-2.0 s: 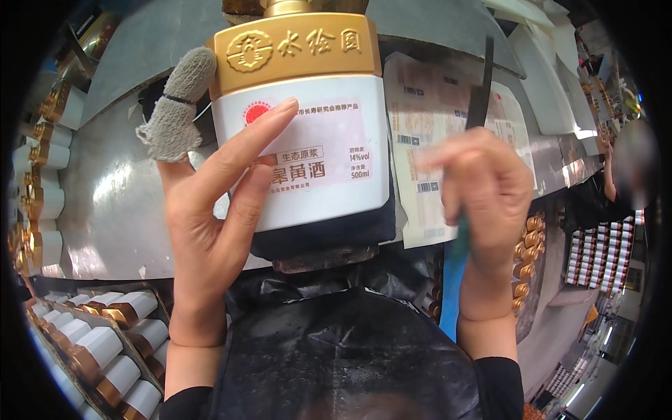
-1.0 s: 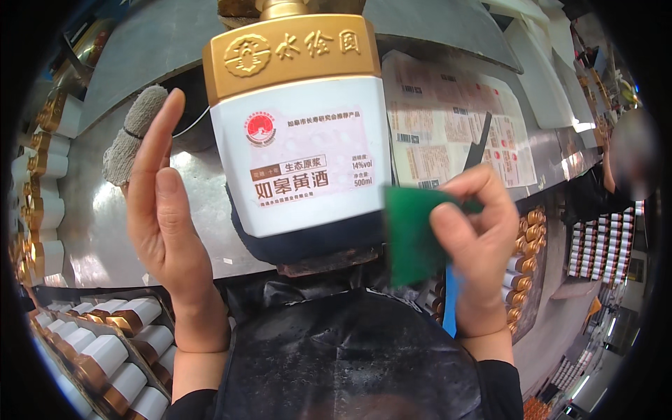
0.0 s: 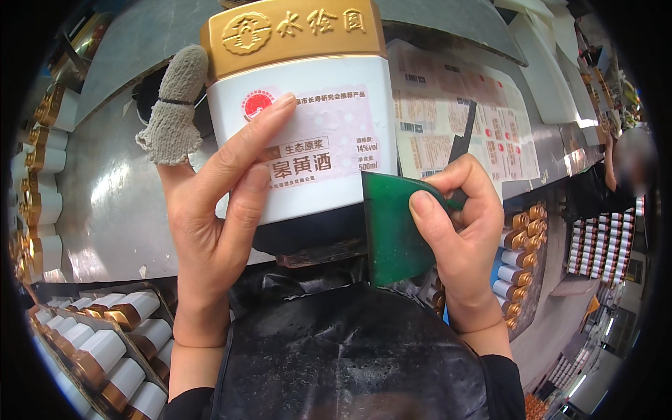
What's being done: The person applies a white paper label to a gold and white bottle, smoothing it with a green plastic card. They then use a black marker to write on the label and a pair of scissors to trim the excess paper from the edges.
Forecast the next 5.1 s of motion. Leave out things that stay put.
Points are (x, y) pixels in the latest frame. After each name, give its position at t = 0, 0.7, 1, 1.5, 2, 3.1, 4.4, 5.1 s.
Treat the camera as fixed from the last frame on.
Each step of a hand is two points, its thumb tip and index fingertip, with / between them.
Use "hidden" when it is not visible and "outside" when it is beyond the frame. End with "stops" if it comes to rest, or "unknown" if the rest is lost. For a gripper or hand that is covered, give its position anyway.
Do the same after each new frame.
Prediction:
green plastic card: (399, 226) (398, 226) (398, 226) (398, 227) (398, 227) (400, 227) (395, 221) (136, 226)
black metal strip with green-taped curled end: (461, 146) (462, 143) (461, 143) (460, 142) (460, 143) (463, 141) (467, 144) (399, 239)
left hand: (248, 167)/(264, 111) (254, 172)/(263, 115) (261, 170)/(283, 118) (259, 171)/(284, 120) (286, 175)/(348, 136) (217, 171)/(230, 111) (180, 186)/(191, 121) (136, 228)/(127, 207)

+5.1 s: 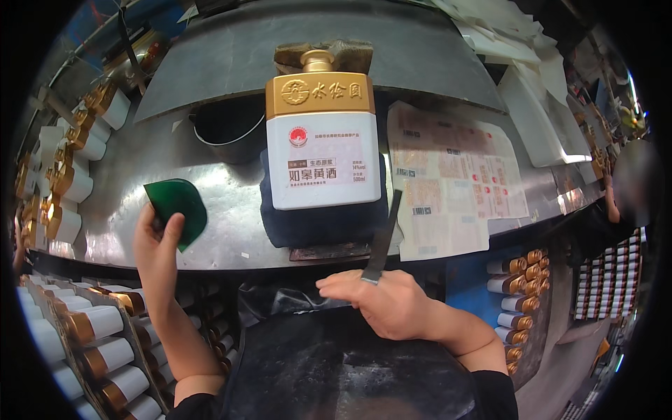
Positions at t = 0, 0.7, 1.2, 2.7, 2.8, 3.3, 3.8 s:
black metal strip with green-taped curled end: (382, 239) (343, 290) (373, 233) (369, 219) stops
left hand: (179, 212)/(173, 197) (350, 303)/(353, 302) (371, 248)/(367, 261) (337, 254)/(356, 252) (331, 257)/(354, 249) (326, 244)/(343, 235) (331, 238)/(344, 236)
right hand: (355, 295)/(330, 286) (348, 340)/(324, 342) (373, 223)/(378, 235) (367, 225)/(370, 231) (367, 225)/(370, 232) (365, 231)/(373, 235) (363, 232)/(374, 235)

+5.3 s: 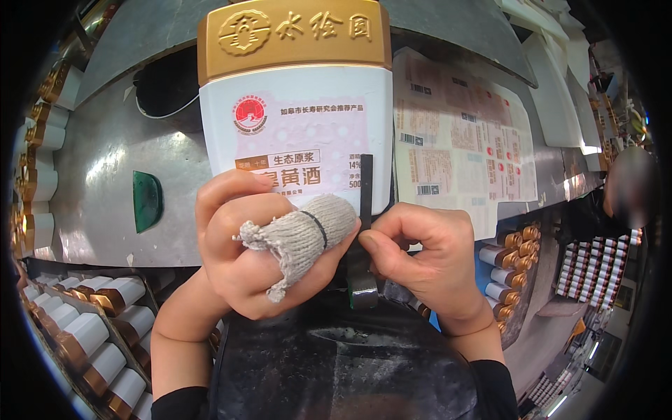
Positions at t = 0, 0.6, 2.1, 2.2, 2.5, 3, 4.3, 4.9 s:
black metal strip with green-taped curled end: (361, 233) (368, 228) (378, 231) (374, 230) (387, 230) (385, 227) (91, 261) (100, 276)
metal cup with handle: (170, 92) (170, 92) (170, 92) (170, 92) (175, 97) (109, 123) (184, 180) (163, 186)
left hand: (321, 230)/(333, 233) (323, 229)/(329, 239) (355, 251)/(357, 227) (356, 250)/(359, 224) (371, 246)/(369, 231) (358, 239)/(368, 235) (91, 245)/(90, 247) (100, 257)/(96, 260)
right hand: (359, 240)/(372, 245) (368, 235)/(379, 243) (157, 67)/(128, 61) (153, 81)/(131, 74) (186, 103)/(195, 85) (115, 112)/(117, 95) (191, 197)/(184, 194) (172, 188)/(169, 181)

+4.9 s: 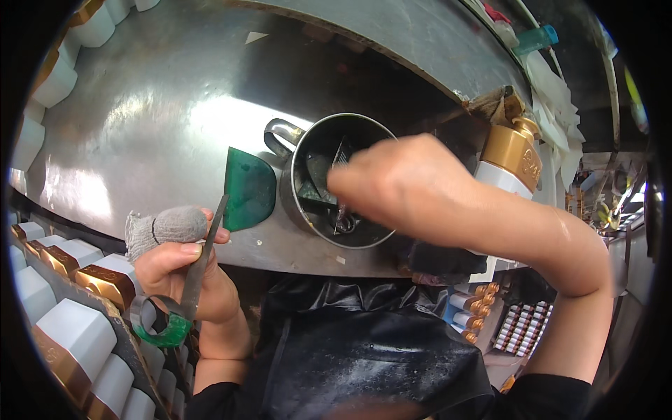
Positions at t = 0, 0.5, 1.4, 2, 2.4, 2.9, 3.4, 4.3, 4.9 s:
black metal strip with green-taped curled end: (196, 275) (208, 297) (233, 292) (368, 328) (464, 385) (476, 333) (486, 319) (478, 293) (468, 311)
metal cup with handle: (344, 182) (350, 181) (311, 156) (320, 150) stops
black-handled scissors: (340, 194) (334, 186) (320, 169) (546, 243) (516, 294) (491, 295) (512, 291) (530, 278) (474, 318)
left hand: (207, 242)/(187, 244) (189, 267)/(176, 275) (253, 270)/(224, 274) (359, 316)/(345, 315) (475, 355)/(472, 365) (473, 327)/(481, 305) (471, 321)/(494, 313) (480, 294)/(474, 298) (476, 310)/(472, 306)
right hand: (364, 191)/(362, 182) (349, 216)/(349, 213) (361, 162)/(359, 159) (584, 306)/(561, 281) (515, 335)/(516, 319) (507, 305)/(470, 310) (496, 316)/(485, 293) (495, 279)/(503, 270) (463, 346)/(465, 329)

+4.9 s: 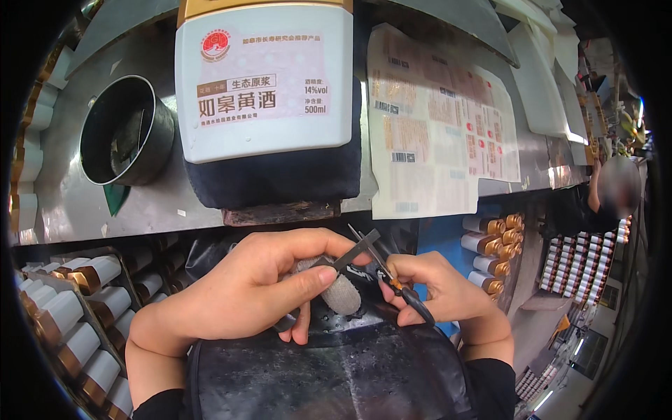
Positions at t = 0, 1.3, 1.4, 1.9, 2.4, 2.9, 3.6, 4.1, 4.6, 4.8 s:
black metal strip with green-taped curled end: (334, 269) (321, 287) (324, 291) (319, 297) (313, 265) (346, 241) (339, 184) (340, 179) stops
black-handled scissors: (391, 279) (383, 293) (377, 288) (373, 295) (419, 161) (378, 153) stops
left hand: (339, 268)/(360, 260) (323, 292)/(352, 280) (320, 293)/(351, 279) (314, 300)/(346, 285) (322, 260)/(334, 262) (341, 229)/(358, 228) (264, 218)/(293, 181) (284, 202)/(330, 175) (289, 198)/(333, 165) (286, 199)/(327, 165)
right hand: (383, 324)/(395, 296) (369, 321)/(392, 302) (364, 322)/(388, 298) (363, 322)/(385, 310) (416, 194)/(421, 183) (353, 317)/(359, 277) (324, 243)/(327, 207) (323, 237)/(328, 205) stops

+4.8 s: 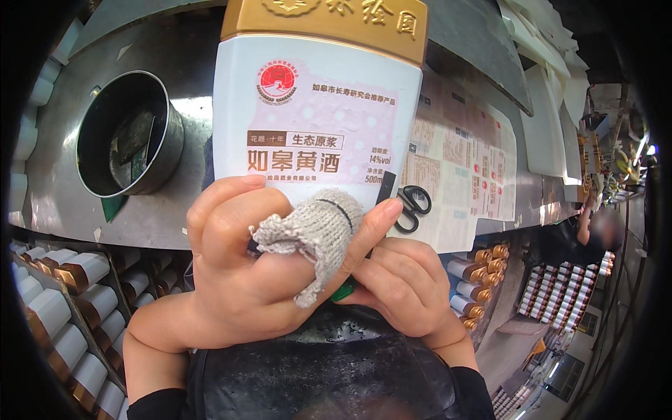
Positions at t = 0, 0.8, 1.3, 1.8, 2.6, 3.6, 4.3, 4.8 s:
black metal strip with green-taped curled end: (373, 227) (374, 226) (375, 227) (371, 239) (364, 230) (379, 264) (386, 274) (346, 286)
left hand: (312, 242)/(361, 217) (307, 243)/(361, 215) (317, 249)/(362, 212) (307, 247)/(358, 206) (290, 242)/(352, 203) (358, 276)/(357, 215) (389, 283)/(386, 271) (351, 285)/(349, 278)
right hand: (342, 282)/(352, 255) (341, 284)/(353, 256) (339, 286)/(354, 258) (344, 309)/(351, 265) (431, 213)/(424, 198) (356, 293)/(369, 286) (344, 295)/(355, 290) (397, 251)/(416, 231)

